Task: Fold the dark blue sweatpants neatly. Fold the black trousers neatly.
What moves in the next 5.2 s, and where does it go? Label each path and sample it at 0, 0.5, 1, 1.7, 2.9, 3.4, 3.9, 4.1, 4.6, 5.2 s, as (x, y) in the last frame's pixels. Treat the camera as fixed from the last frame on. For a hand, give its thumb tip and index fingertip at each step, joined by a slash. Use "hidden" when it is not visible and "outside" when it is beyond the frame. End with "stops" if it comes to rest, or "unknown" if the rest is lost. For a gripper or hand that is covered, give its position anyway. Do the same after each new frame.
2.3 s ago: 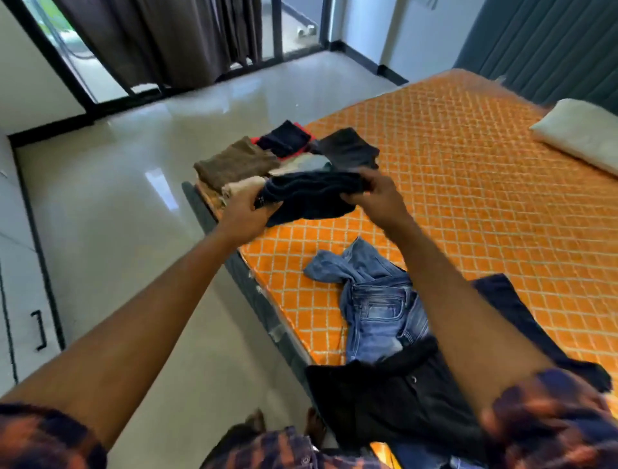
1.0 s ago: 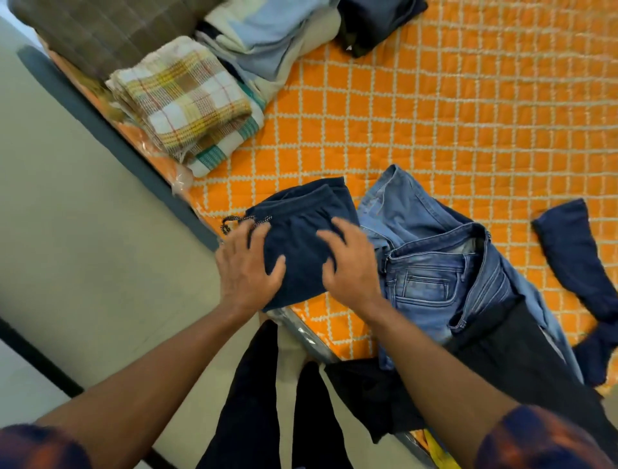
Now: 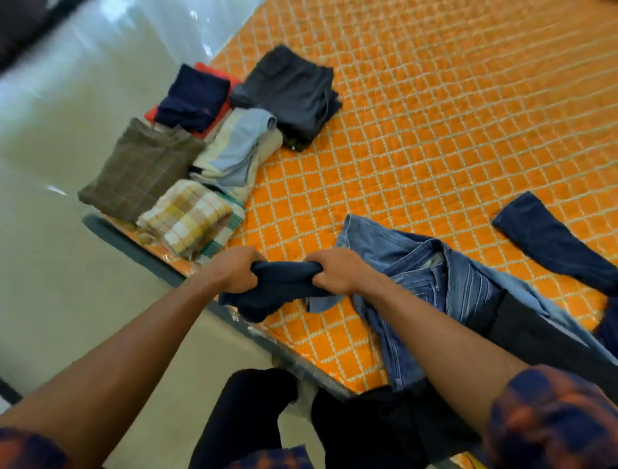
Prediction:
dark blue sweatpants: (278, 285) (300, 158) (297, 59) (292, 86) (287, 100) stops
black trousers: (521, 348) (521, 348) (521, 348) (521, 348) (525, 373) (446, 330) (287, 444) outside outside outside
left hand: (246, 277)/(258, 281) (262, 114)/(285, 120) (259, 58)/(280, 41) (270, 112)/(281, 109) (379, 354)/(382, 341) (418, 392)/(416, 362) outside outside outside unknown
right hand: (318, 278)/(320, 274) (333, 152)/(332, 150) (303, 85)/(307, 56) (320, 148)/(318, 133) (481, 361)/(491, 342) (393, 314)/(387, 311) (227, 444)/(201, 372) outside outside outside

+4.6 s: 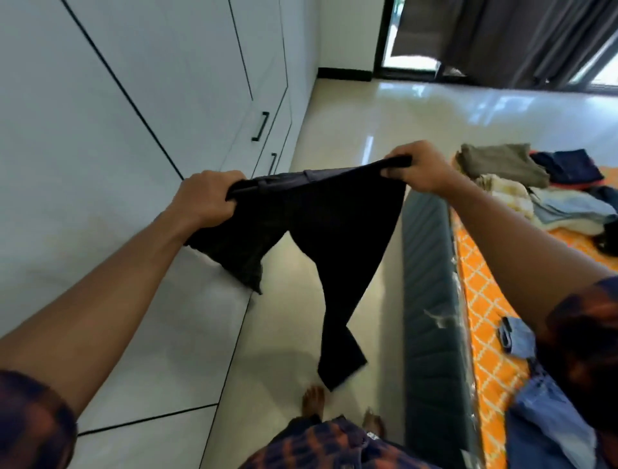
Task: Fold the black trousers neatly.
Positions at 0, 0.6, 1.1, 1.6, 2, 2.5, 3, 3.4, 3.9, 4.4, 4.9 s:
black trousers: (328, 227) (367, 263) (376, 302) (334, 254) (300, 233) (308, 227) (332, 229) (358, 229) (391, 252) (408, 242) (422, 248)
left hand: (234, 201)/(245, 189) (252, 224)/(262, 214) (318, 272)/(322, 267) (341, 201)/(348, 206) (335, 193)/(340, 197) (291, 190)/(295, 175) (280, 225)/(293, 200) (304, 221)/(310, 208) (326, 222)/(334, 221) (400, 273)/(393, 284) (422, 276)/(418, 287)
right hand: (384, 176)/(385, 172) (475, 205)/(462, 211) (455, 204)/(441, 207) (430, 271)/(431, 249) (329, 259)/(333, 250) (346, 220)/(353, 221) (364, 200)/(370, 202) (390, 208)/(400, 181) (418, 209)/(421, 216) (421, 210)/(414, 208) (434, 224)/(433, 215)

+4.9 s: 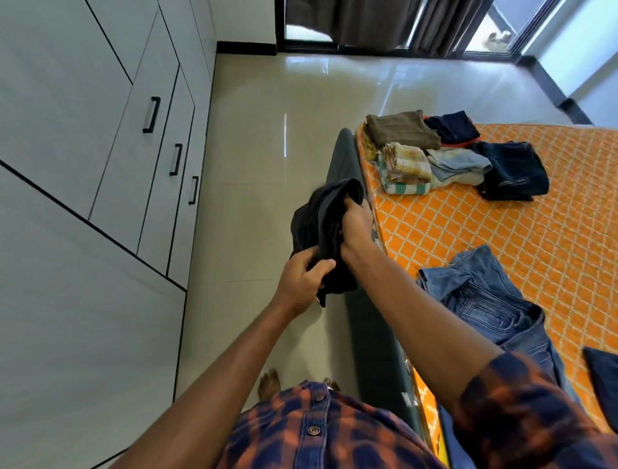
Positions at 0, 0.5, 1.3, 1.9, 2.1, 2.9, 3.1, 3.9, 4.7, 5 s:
black trousers: (323, 232) (320, 234) (273, 253) (268, 235) (267, 214) (269, 168) (265, 174) (260, 317) (316, 301) (391, 279)
left hand: (333, 257)/(333, 267) (325, 266)/(303, 216) (242, 179)/(249, 178) (224, 197)/(234, 192) (219, 138)/(218, 134) (220, 139)/(226, 136) (202, 94)/(216, 107) (243, 283)/(245, 280) (292, 271)/(298, 267) (383, 203)/(379, 199)
right hand: (342, 202)/(339, 193) (336, 203)/(334, 182) (346, 183)/(325, 193) (317, 226)/(299, 206) (304, 159)/(304, 140) (316, 148)/(316, 130) (326, 119)/(305, 109) (299, 281)/(311, 268) (353, 286)/(353, 278) (439, 234)/(446, 234)

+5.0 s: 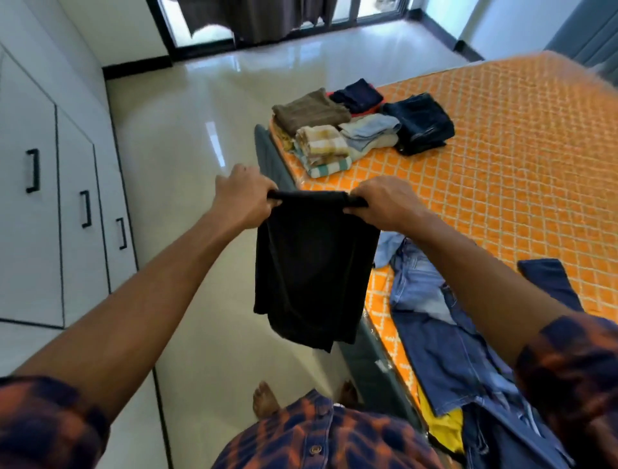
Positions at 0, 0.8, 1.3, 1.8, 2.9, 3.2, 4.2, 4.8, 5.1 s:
black trousers: (314, 266) (418, 250) (407, 229) (401, 238) (408, 230) (412, 228) (445, 122) (395, 173) (395, 175)
left hand: (282, 196)/(279, 192) (364, 271)/(368, 270) (377, 212)/(382, 211) (391, 202)/(386, 203) (387, 265)/(398, 235) (383, 243)/(396, 233) (421, 109)/(441, 104) (358, 177)/(382, 168) (364, 175)/(383, 166)
right hand: (344, 209)/(352, 207) (429, 305)/(415, 290) (433, 227)/(437, 226) (434, 220)/(438, 221) (401, 266)/(405, 239) (406, 260)/(408, 242) (458, 130)/(455, 117) (378, 189)/(395, 190) (392, 182)/(413, 187)

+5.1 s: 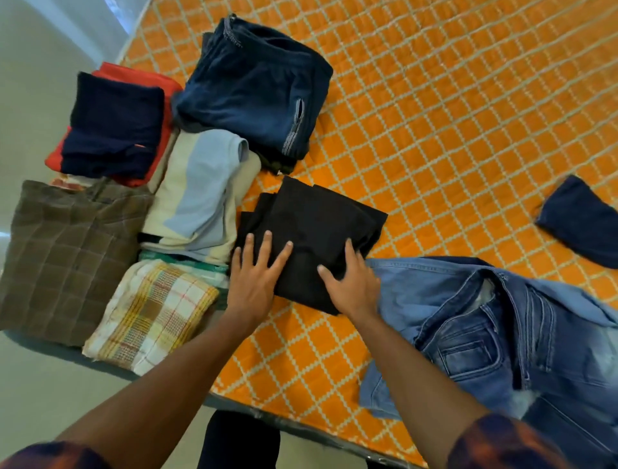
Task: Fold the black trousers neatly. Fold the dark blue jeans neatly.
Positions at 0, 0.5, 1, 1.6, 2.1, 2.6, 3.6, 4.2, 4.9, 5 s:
black trousers: (311, 242) (302, 232) (312, 242) stops
dark blue faded jeans: (526, 353) (526, 353) outside outside hidden hidden hidden hidden hidden hidden
left hand: (267, 282)/(284, 244) (264, 282)/(269, 227) (405, 363)/(391, 324) (528, 431)/(501, 414) outside outside unknown
right hand: (321, 265)/(350, 238) (395, 266)/(398, 237) (528, 335)/(528, 346) outside outside outside unknown

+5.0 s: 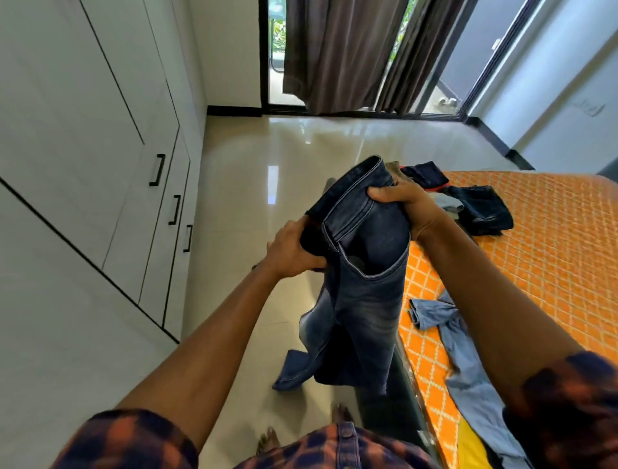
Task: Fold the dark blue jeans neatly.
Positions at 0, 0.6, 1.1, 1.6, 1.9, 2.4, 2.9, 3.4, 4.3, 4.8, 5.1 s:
dark blue faded jeans: (357, 280) (340, 277) (292, 238) (264, 249) (257, 255) (242, 269) (250, 256) (296, 251) (283, 191) (293, 153) (330, 163)
left hand: (334, 261)/(321, 227) (307, 255)/(309, 252) (261, 197)/(266, 190) (236, 186)/(244, 177) (217, 195)/(229, 189) (199, 202)/(209, 190) (190, 208)/(208, 206) (249, 211)/(240, 199) (270, 125)/(243, 100) (284, 214)/(264, 190) (243, 197)/(246, 196)
right hand: (375, 199)/(352, 193) (369, 210)/(385, 226) (344, 200)/(344, 202) (296, 255)/(298, 216) (304, 234)/(302, 226) (281, 248)/(281, 247) (297, 216)/(295, 219) (308, 172)/(311, 178) (331, 130)/(332, 120) (322, 72)/(322, 66) (386, 59)/(385, 56)

